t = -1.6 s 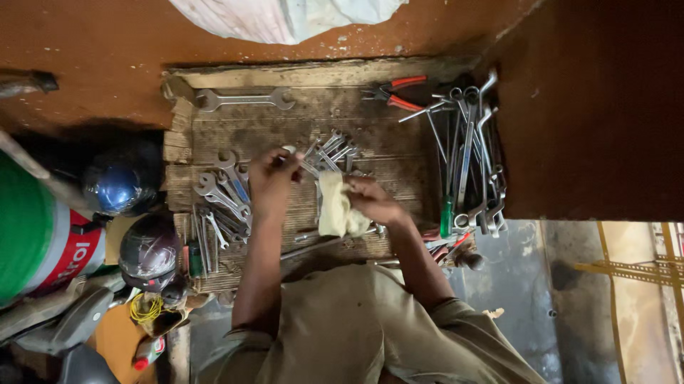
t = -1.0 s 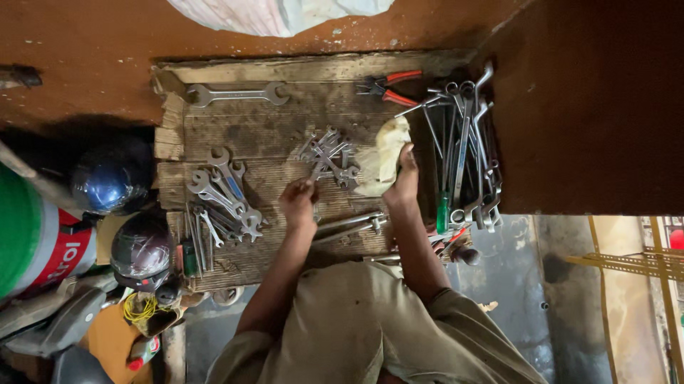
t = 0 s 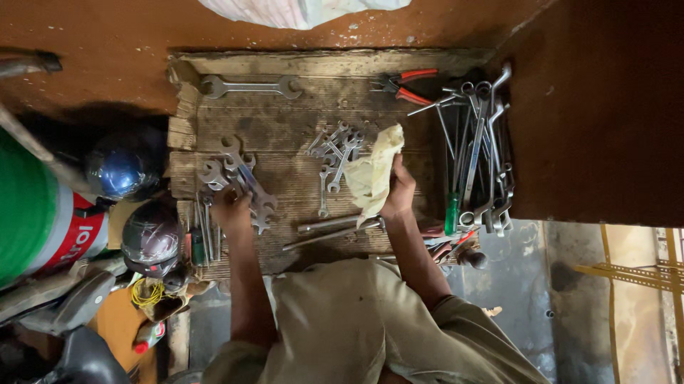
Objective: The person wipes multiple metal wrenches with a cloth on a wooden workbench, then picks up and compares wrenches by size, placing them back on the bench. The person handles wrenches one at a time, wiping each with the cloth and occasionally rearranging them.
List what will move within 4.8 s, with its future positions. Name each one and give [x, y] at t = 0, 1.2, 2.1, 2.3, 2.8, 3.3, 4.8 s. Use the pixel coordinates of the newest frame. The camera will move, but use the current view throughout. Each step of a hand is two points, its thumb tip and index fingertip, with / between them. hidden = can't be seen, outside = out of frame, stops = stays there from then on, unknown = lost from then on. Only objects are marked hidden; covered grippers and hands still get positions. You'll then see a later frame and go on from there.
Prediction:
pale yellow cloth: [373, 173] [362, 149] [351, 174] [341, 188] [377, 176] [382, 180] [378, 137]
medium silver wrench: [235, 192] [354, 181] [331, 144] [331, 157] [296, 141] [327, 142] [327, 142]
large wrench with blue label: [248, 176] [248, 176] [248, 176] [248, 176] [248, 176] [257, 146] [364, 134]
left hand: [250, 192]/[240, 184] [357, 191]/[359, 179] [326, 158]/[321, 146] [325, 152]/[327, 145] [278, 147]/[277, 148] [287, 169]/[270, 168] [351, 196]/[359, 157]
right hand: [402, 155]/[382, 147] [376, 138]/[379, 133] [360, 170]/[349, 169] [344, 177]/[344, 178] [390, 169]/[388, 172] [395, 174]/[391, 168] [375, 125]/[366, 121]

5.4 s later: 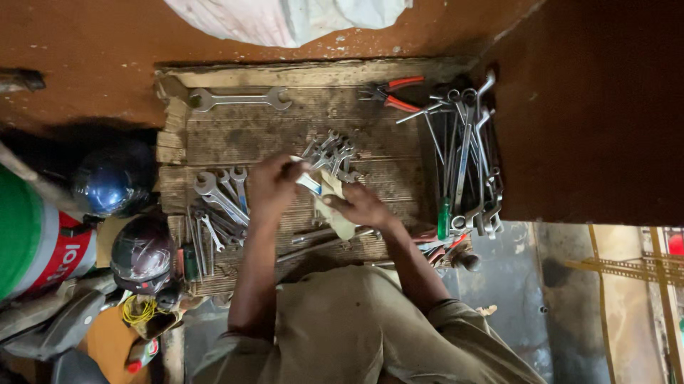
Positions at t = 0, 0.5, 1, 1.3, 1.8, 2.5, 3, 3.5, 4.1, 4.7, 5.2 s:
pale yellow cloth: [336, 207] [389, 169] [364, 179] [354, 181] [322, 184] [353, 142] [333, 162] [333, 218] [367, 182] [357, 181] [333, 180]
large wrench with blue label: [310, 182] [304, 164] [337, 159] stops
large silver open-end wrench: [227, 203] [227, 203] [227, 203] [218, 193] [249, 186] [351, 204] [353, 182] [306, 205] [313, 194] stops
slim steel open-end wrench: hidden hidden hidden hidden hidden [230, 200] [230, 200] [230, 200] [230, 200] [219, 196] [322, 206]
left hand: [301, 165]/[301, 164] [277, 179]/[270, 178] [288, 207]/[262, 183] [251, 210]/[222, 205] [273, 216]/[253, 179] [329, 247]/[338, 195] [334, 199]/[331, 180] [280, 176]/[279, 177] [275, 197]/[258, 193] [246, 200]/[229, 202] [339, 211]/[337, 192]
right hand: [325, 199]/[326, 198] [389, 162]/[392, 155] [366, 176]/[368, 178] [354, 176]/[355, 168] [325, 197]/[319, 185] [360, 123]/[366, 119] [335, 174]/[330, 171] [326, 219]/[323, 197] [366, 173]/[366, 168] [361, 175]/[358, 164] [329, 186]/[354, 146]

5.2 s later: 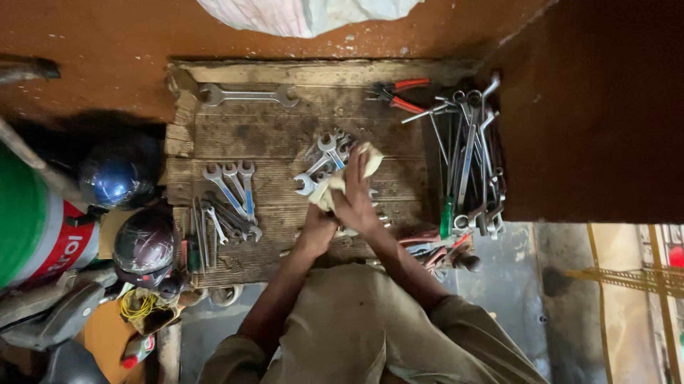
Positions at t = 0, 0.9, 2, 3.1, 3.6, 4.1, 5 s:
pale yellow cloth: [338, 183] [334, 165] [336, 171] [352, 178] [321, 217] [319, 221] [339, 216]
slim steel open-end wrench: [328, 207] [323, 188] [325, 184] [348, 177] [359, 174] stops
left hand: [343, 213]/[341, 196] [283, 182]/[324, 167] [310, 179]/[336, 165] unknown
right hand: [334, 189]/[359, 151] [316, 196]/[318, 165] [322, 197]/[329, 160] [351, 156]/[345, 158] [308, 209]/[309, 204] [306, 211]/[314, 212] [324, 199]/[327, 195]

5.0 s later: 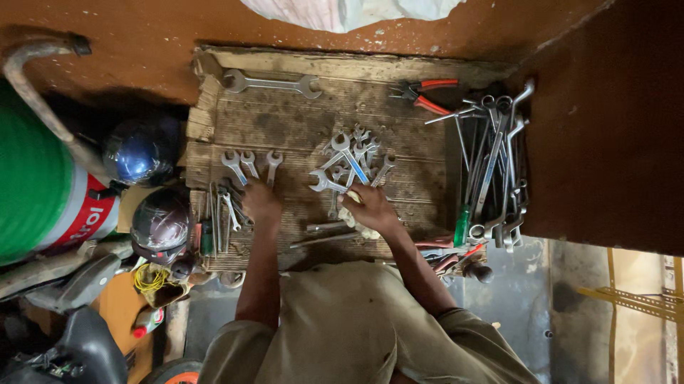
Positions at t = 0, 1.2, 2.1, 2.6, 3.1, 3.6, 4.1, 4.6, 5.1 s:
pale yellow cloth: [356, 217] [375, 134] [350, 191] [366, 215] [382, 222] [345, 230] [347, 195] [346, 170] [366, 182]
silver wrench with blue label: [271, 173] [370, 202] [325, 154] [343, 163] [385, 163] stops
short silver open-end wrench: [251, 166] [251, 166] [251, 166] [251, 166] [251, 166] [252, 169] [305, 185] [340, 194] [360, 206]
left hand: [271, 193]/[250, 180] [371, 230]/[375, 191] [335, 164]/[331, 144] [352, 168]/[352, 158] [288, 190]/[268, 173] [280, 179]/[245, 172] [294, 167]/[300, 169] [350, 202]/[356, 183] [360, 221]/[368, 201]
right hand: [342, 199]/[345, 195] [388, 120]/[389, 105] [346, 214]/[342, 189] [358, 202]/[367, 188] [385, 185]/[389, 175] [357, 234]/[349, 210] [358, 203]/[354, 180] [354, 177]/[361, 138] [377, 152]/[381, 137]

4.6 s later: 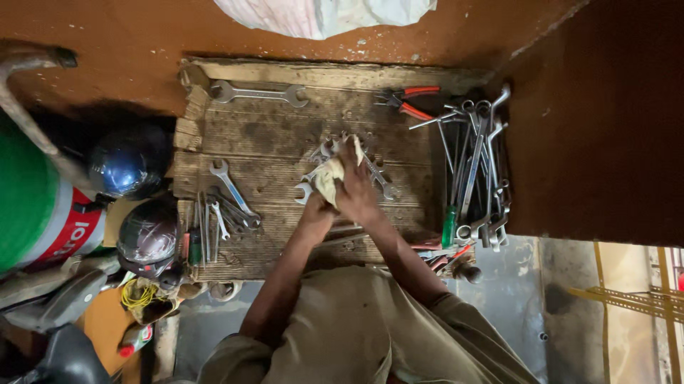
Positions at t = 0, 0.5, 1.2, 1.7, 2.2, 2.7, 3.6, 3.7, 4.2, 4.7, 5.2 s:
pale yellow cloth: [332, 174] [353, 186] [321, 193] [330, 217] [335, 214] [339, 211] [335, 179] [341, 169] [368, 144] [366, 142] [319, 202]
short silver open-end wrench: [326, 195] [346, 207] [334, 160] [324, 172] [313, 171] stops
long wrench with blue label: [234, 193] [234, 193] [234, 193] [234, 193] [234, 193] [229, 179] [328, 189] [336, 187] [362, 196] [358, 181] [335, 150]
left hand: [338, 206]/[344, 188] [348, 225]/[356, 205] [282, 178]/[318, 172] [333, 176]/[333, 158] [255, 205]/[240, 199] [251, 189]/[221, 184] [320, 174]/[336, 161] [317, 178]/[345, 166] [362, 225]/[360, 179] [341, 218]/[348, 177] [304, 167]/[324, 162]
right hand: [341, 181]/[346, 141] [363, 156]/[367, 141] [324, 212]/[308, 192] [337, 216]/[326, 205] [340, 209]/[330, 195] [346, 208]/[337, 192] [336, 196]/[340, 157] [335, 188]/[344, 147] [372, 140]/[378, 128] [363, 158]/[364, 135] [324, 226]/[313, 208]

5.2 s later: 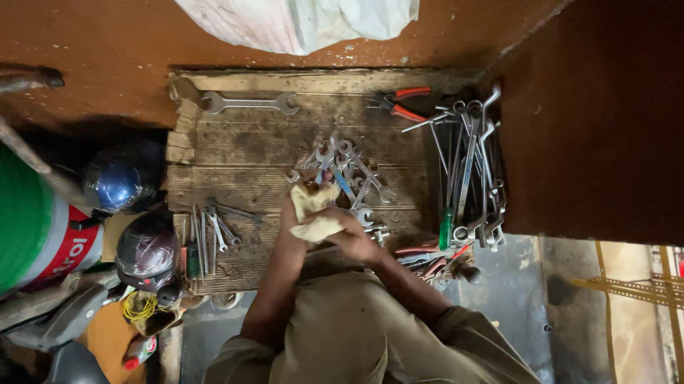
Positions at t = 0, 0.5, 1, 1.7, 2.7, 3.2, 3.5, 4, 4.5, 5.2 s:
pale yellow cloth: [314, 211] [356, 177] [379, 164] [359, 179] [375, 150] [339, 231] [351, 228] [337, 235] [343, 228] [372, 169]
long wrench with blue label: [324, 167] [353, 217] [340, 202] [340, 202] [340, 202] [340, 202] [340, 202] [340, 202] [340, 202] hidden
dark open-end wrench: [235, 211] [235, 211] [235, 211] [273, 196] [341, 183] [320, 173] [340, 192] [340, 192] [340, 192] hidden
small dark wrench: [227, 228] [227, 228] [227, 228] [227, 228] [227, 228] [227, 228] [227, 228] [227, 223] [260, 219] [351, 195]
left hand: [298, 176]/[318, 170] [349, 234]/[353, 205] [303, 203]/[286, 192] [277, 206]/[274, 194] [334, 218]/[340, 190] [320, 182]/[323, 168] [291, 201]/[274, 184] [256, 225]/[227, 224] [268, 224]/[258, 218] [346, 217]/[346, 199]
right hand: [320, 235]/[308, 218] [367, 147]/[370, 138] [408, 157]/[386, 146] [384, 170]/[363, 162] [378, 150]/[376, 138] [344, 224]/[329, 211] [359, 220]/[349, 205] [344, 224]/[333, 212] [349, 217]/[342, 205] [376, 153]/[377, 143]

